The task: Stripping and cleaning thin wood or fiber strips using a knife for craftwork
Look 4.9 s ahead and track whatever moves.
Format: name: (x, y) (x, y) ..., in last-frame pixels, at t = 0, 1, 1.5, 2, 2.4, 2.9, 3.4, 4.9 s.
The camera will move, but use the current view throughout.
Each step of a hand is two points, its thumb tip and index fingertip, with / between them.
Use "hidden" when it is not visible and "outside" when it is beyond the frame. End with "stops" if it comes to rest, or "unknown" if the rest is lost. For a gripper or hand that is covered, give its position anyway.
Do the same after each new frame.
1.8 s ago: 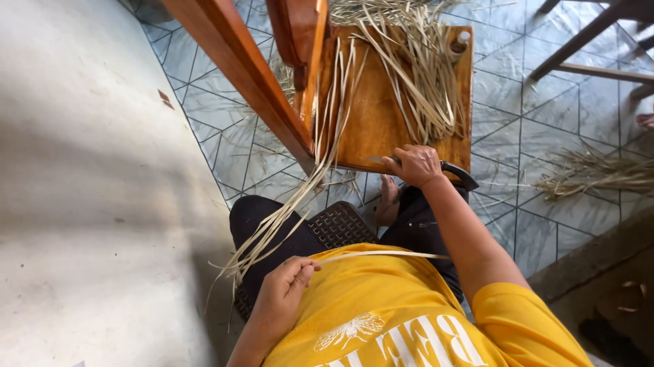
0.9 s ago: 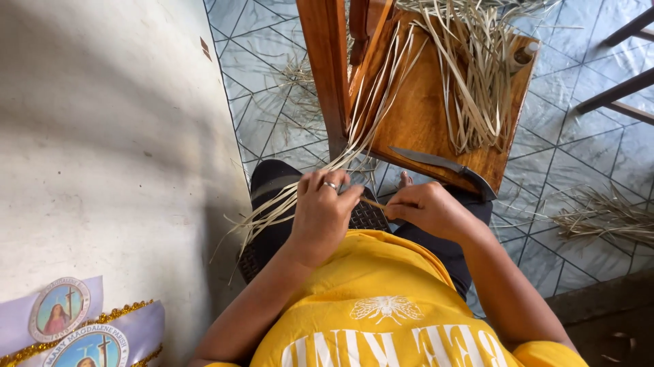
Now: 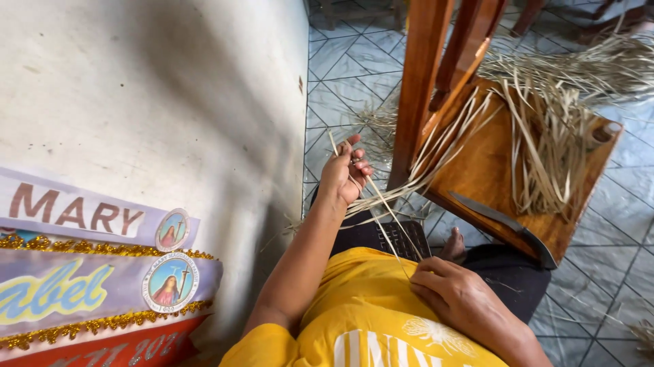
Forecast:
knife with curved black handle: (508, 221) (508, 221) (508, 221) (508, 221) (508, 221) (508, 221) (508, 221) (484, 210)
thin pale fiber strip: (386, 207) (390, 219) (388, 234) (421, 174) (555, 156) (588, 120) hidden hidden
left hand: (345, 142)/(355, 137) (326, 144)/(328, 131) (330, 158)/(320, 138) (377, 147)/(377, 138) (477, 218)/(493, 161) (381, 264)/(391, 232) (375, 258)/(385, 234) (397, 214)/(401, 213)
right hand: (417, 294)/(415, 288) (454, 303)/(453, 297) (454, 299)/(454, 297) (494, 227)/(494, 225) (539, 181)/(545, 174) (581, 146)/(580, 138) (545, 195)/(544, 193) (462, 221)/(469, 202)

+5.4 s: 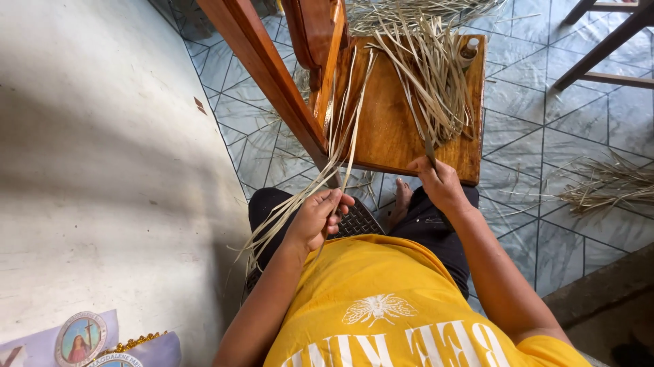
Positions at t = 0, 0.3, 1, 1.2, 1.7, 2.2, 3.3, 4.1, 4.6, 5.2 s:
knife with curved black handle: (431, 158) (422, 173) (375, 193) (395, 195) (486, 165) (513, 195) (494, 175) (440, 227) (467, 205) (412, 217)
thin pale fiber strip: (349, 165) (373, 180) (428, 178) (447, 170) (421, 208) (452, 262) (426, 224) (402, 260) (364, 205) (451, 194)
left hand: (337, 189)/(348, 199) (355, 197)/(361, 216) (349, 197)/(354, 204) (368, 201)/(373, 219) (383, 257)/(378, 267) (359, 315)/(354, 323) (388, 278)/(380, 280) (362, 220)/(354, 219) (345, 212)/(334, 213) (371, 231)/(370, 225)
right hand: (423, 158)/(412, 163) (406, 159)/(379, 159) (347, 178)/(365, 187) (373, 168)/(387, 183) (473, 138)/(478, 160) (537, 154)/(533, 175) (479, 149)/(479, 170) (382, 195)/(387, 208) (418, 175)/(408, 187) (372, 203)/(377, 215)

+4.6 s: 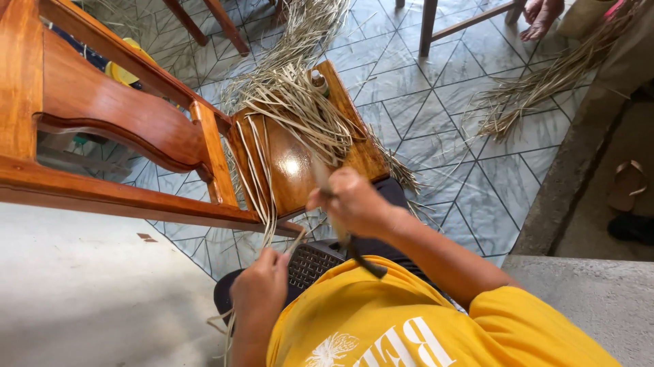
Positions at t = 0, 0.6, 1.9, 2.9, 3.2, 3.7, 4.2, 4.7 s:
knife with curved black handle: (336, 212) (323, 240) (391, 143) (328, 234) (380, 181) (317, 225) (367, 171) (383, 163)
thin pale fiber strip: (297, 243) (359, 190) (348, 242) (339, 187) (347, 237) (350, 186) (328, 235) (263, 169)
left hand: (283, 259)/(276, 265) (313, 262)/(311, 256) (303, 357)/(301, 363) (315, 259)/(316, 267) (308, 303)/(313, 317) (302, 236)/(305, 241) (293, 306)/(300, 316) (260, 255)/(254, 250)
right hand: (315, 197)/(316, 209) (300, 238)/(315, 244) (380, 124)/(396, 136) (304, 228)/(327, 236) (361, 174)/(382, 185) (295, 225)/(307, 228) (359, 145)/(373, 165) (375, 128)/(367, 159)

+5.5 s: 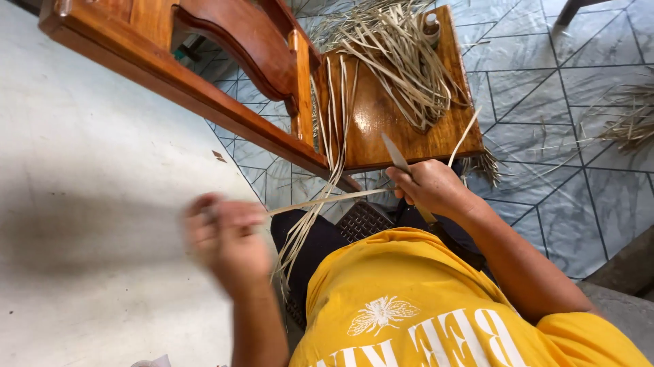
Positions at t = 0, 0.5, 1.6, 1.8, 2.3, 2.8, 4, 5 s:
knife with curved black handle: (414, 189) (410, 203) (423, 184) (475, 166) (516, 149) (414, 194) (392, 201) (401, 203)
thin pale fiber strip: (342, 197) (447, 143) (392, 214) (408, 213) (405, 175) (382, 205) (447, 178) (453, 177)
left hand: (225, 204)/(207, 196) (354, 218)/(350, 191) (371, 249)/(367, 257) (349, 268)/(347, 277) (322, 226)/(332, 229) (370, 216)/(370, 212) (379, 203)/(375, 208) (387, 206)/(383, 205)
right hand: (393, 172)/(401, 202) (387, 182)/(398, 208) (406, 160)/(420, 176) (467, 139)/(477, 167) (518, 117)/(501, 140) (391, 176)/(402, 205) (373, 173)/(380, 198) (382, 180)/(387, 196)

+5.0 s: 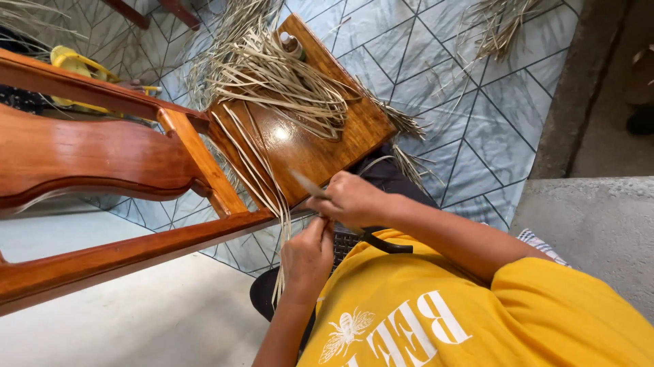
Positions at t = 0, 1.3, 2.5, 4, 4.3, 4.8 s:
knife with curved black handle: (342, 212) (371, 166) (345, 171) (362, 156) (389, 136) (355, 172)
thin pale fiber strip: (370, 165) (346, 216) (326, 216) (331, 212) (330, 195) (328, 210)
left hand: (329, 225)/(325, 227) (327, 273)/(328, 282) (315, 244)/(321, 253) (313, 260)/(318, 264) (307, 249)/(307, 254) (313, 248)/(315, 258)
right hand: (312, 204)/(328, 212) (350, 149)/(364, 148) (320, 153)/(337, 163) (350, 125)/(354, 135) (376, 99)/(380, 123) (324, 158)/(346, 169)

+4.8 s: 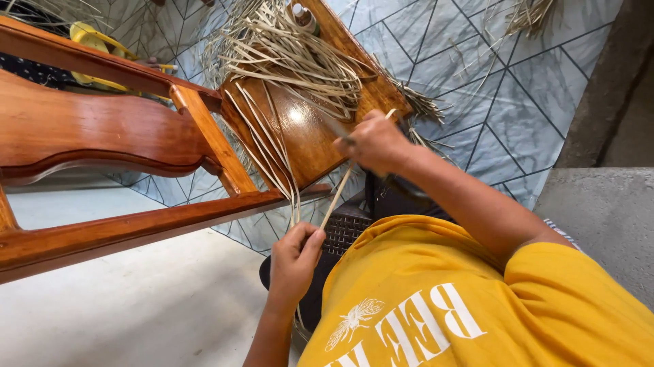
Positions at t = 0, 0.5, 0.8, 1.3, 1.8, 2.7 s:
knife with curved black handle: (366, 158) (372, 157) (387, 145) (355, 174) (400, 132) (344, 203)
thin pale fiber strip: (337, 196) (341, 199) (339, 183) (335, 196) (357, 156) (359, 142)
left hand: (321, 233)/(324, 244) (329, 221)/(331, 229) (307, 224)/(313, 230) (323, 219)/(329, 226) (318, 218)/(326, 223) (325, 212)/(334, 219)
right hand: (334, 143)/(357, 154) (351, 141)/(359, 150) (360, 128)/(378, 143) (329, 166)/(347, 173) (379, 117)/(394, 126) (310, 195)/(334, 201)

